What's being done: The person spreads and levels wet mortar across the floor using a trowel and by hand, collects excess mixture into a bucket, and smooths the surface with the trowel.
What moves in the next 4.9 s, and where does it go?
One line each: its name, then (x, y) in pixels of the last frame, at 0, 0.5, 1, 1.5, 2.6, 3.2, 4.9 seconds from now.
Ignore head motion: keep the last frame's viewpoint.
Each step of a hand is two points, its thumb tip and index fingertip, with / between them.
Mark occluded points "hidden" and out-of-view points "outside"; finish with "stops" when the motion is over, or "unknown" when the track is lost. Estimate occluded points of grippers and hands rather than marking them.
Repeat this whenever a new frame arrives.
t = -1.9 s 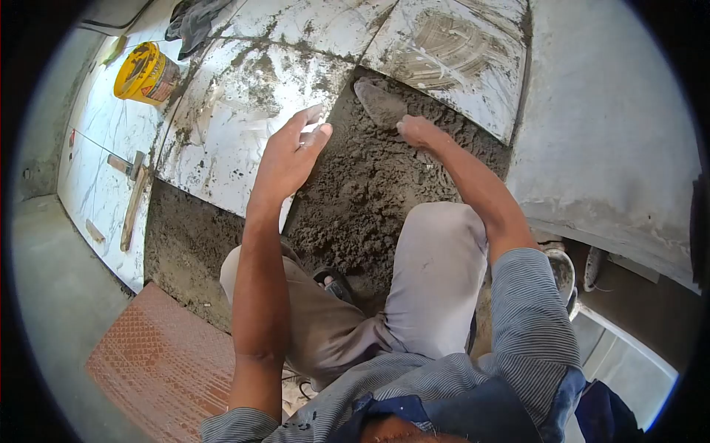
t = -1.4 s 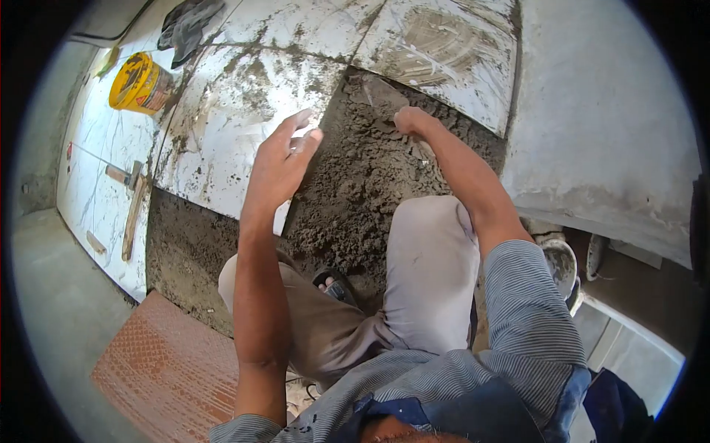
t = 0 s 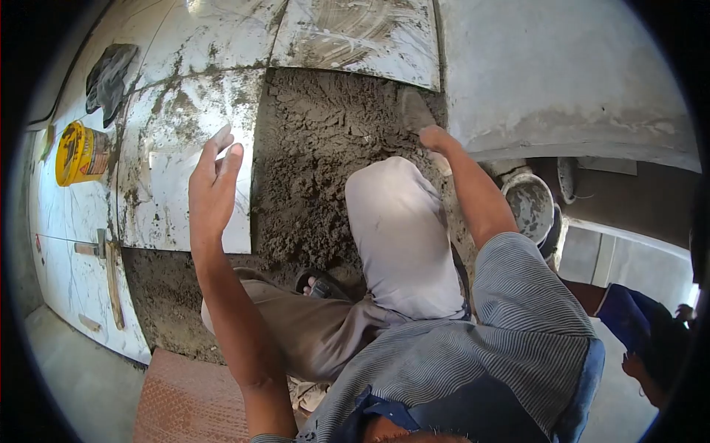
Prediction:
metal trowel with wooden handle: (416, 113) (378, 101) (412, 112) (352, 122) (408, 82) (419, 94) (366, 114)
left hand: (236, 142)/(226, 125) (235, 147)/(224, 133) (232, 144)/(223, 128) (241, 146)/(230, 130) (264, 132)/(254, 118) (253, 139)/(241, 124) (253, 137)/(241, 124)
right hand: (423, 137)/(427, 140) (369, 112)/(367, 120) (413, 135)/(417, 137) (354, 138)/(353, 150) (434, 92)/(435, 92) (450, 86)/(449, 86) (382, 147)/(391, 139)

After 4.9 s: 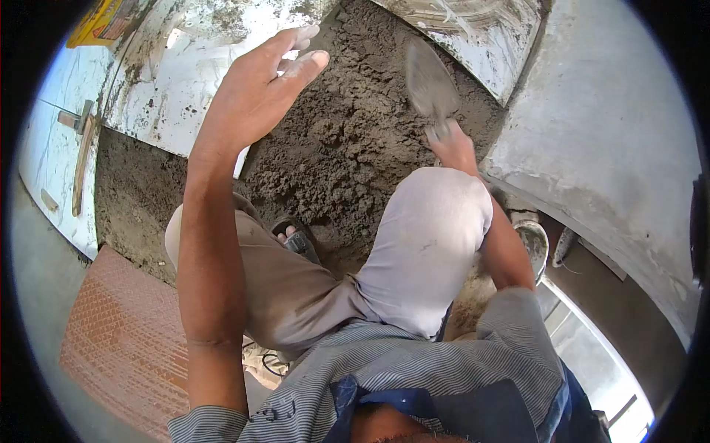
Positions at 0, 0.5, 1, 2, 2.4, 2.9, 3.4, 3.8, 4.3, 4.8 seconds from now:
metal trowel with wooden handle: (433, 91) (407, 188) (382, 76) (449, 165) (400, 161) (392, 123) (330, 147) (350, 97) (373, 65) (385, 83)
left hand: (319, 54)/(307, 32) (339, 52)/(324, 34) (319, 51)/(304, 29) (441, 316)/(419, 295) (403, 359)/(398, 331) (394, 366)/(392, 333) (402, 362)/(397, 331) (402, 355)/(396, 324) (396, 351)/(391, 317) (395, 356)/(391, 318)
right hand: (433, 133)/(444, 129) (440, 216)/(437, 200) (421, 92)/(426, 85) (448, 195)/(453, 200) (388, 184)/(381, 199) (383, 150)/(380, 167) (341, 174)/(348, 180) (387, 105)/(393, 100) (397, 78)/(410, 79) (379, 95)/(376, 111)

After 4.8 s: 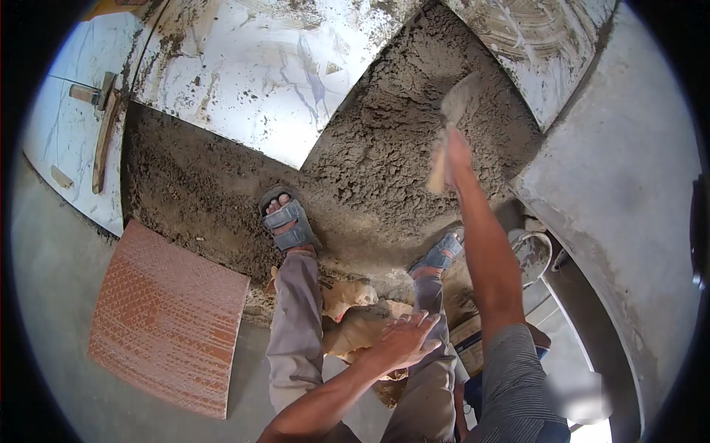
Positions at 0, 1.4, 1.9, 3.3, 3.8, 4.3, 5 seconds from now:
metal trowel with wooden handle: (456, 105) (447, 58) (448, 42) (439, 47) (386, 111) (476, 76) (448, 77)
right hand: (449, 117)/(442, 129) (445, 79)/(435, 90) (451, 64)/(459, 70) (439, 69)/(436, 85) (397, 138)/(402, 144) (476, 97)/(481, 103) (458, 110)/(464, 112)

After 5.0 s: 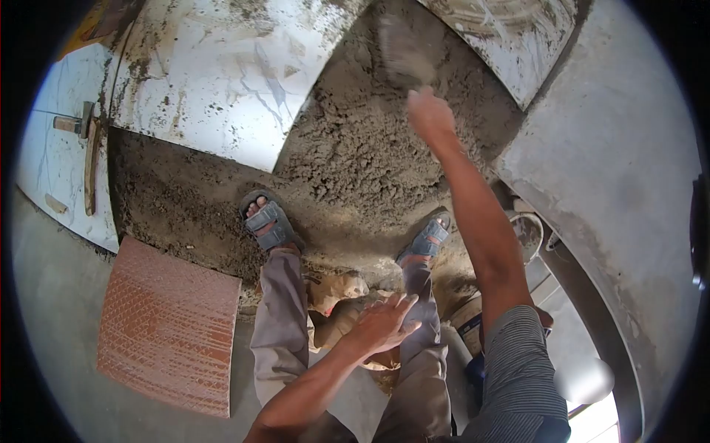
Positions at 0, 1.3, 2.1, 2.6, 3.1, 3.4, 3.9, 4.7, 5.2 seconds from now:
metal trowel with wooden handle: (409, 63) (488, 106) (480, 115) (494, 132) (500, 122) (508, 127) (498, 124) (484, 123) (430, 49)
right hand: (423, 96)/(431, 97) (483, 133)/(485, 132) (480, 142)/(487, 144) (483, 152)/(486, 154) (494, 129)/(484, 135) (498, 129)/(488, 133) (487, 126)/(478, 131) (468, 126)/(463, 129) (430, 77)/(430, 80)

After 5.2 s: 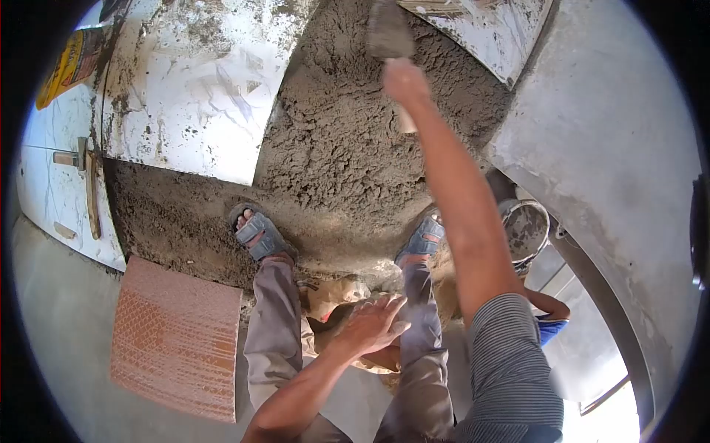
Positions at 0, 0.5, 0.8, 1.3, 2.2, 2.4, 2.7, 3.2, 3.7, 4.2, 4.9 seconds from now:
metal trowel with wooden handle: (390, 38) (418, 91) (442, 77) (456, 78) (370, 47) (443, 73) (474, 135) (478, 116) (491, 133) (497, 134) (497, 135)
left hand: (405, 323)/(401, 295) (408, 325)/(405, 296) (408, 324)/(404, 296) (409, 324)/(405, 298) (404, 327)/(400, 298) (404, 328)/(401, 298) (406, 329)/(405, 299) (411, 331)/(408, 305) (415, 333)/(411, 308) stops
right hand: (394, 67)/(397, 71) (433, 122)/(439, 121) (446, 104)/(456, 105) (465, 103)/(472, 105) (374, 77)/(382, 80) (443, 100)/(445, 100) (459, 154)/(459, 159) (467, 146)/(481, 145) (467, 149)/(477, 150) (472, 146)/(481, 150) (482, 149)/(476, 154)

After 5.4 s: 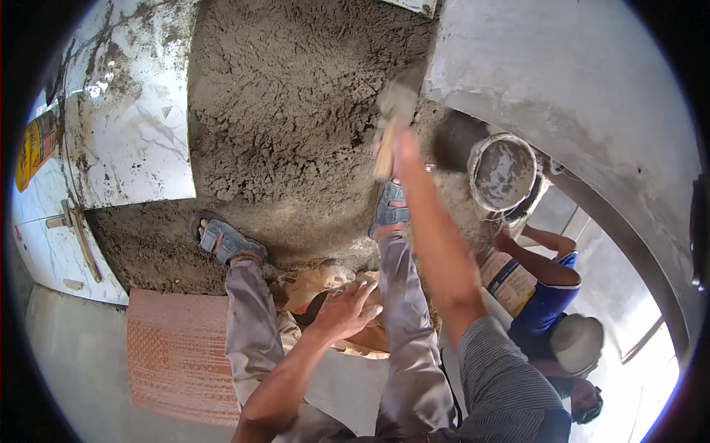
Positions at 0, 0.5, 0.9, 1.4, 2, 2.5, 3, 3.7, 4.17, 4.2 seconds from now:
metal trowel with wooden handle: (398, 102) (394, 90) (393, 77) (391, 108) (367, 129) (371, 130) (382, 144) (392, 136) (362, 156) (363, 160)
right hand: (400, 113)/(382, 121) (398, 117)/(395, 126) (398, 118)/(409, 115) (406, 144)/(417, 136) (402, 146)/(404, 133) (403, 152)/(406, 141) (398, 156)/(404, 147) (402, 166)/(412, 159) (387, 170)/(387, 170) (386, 175)/(387, 173)

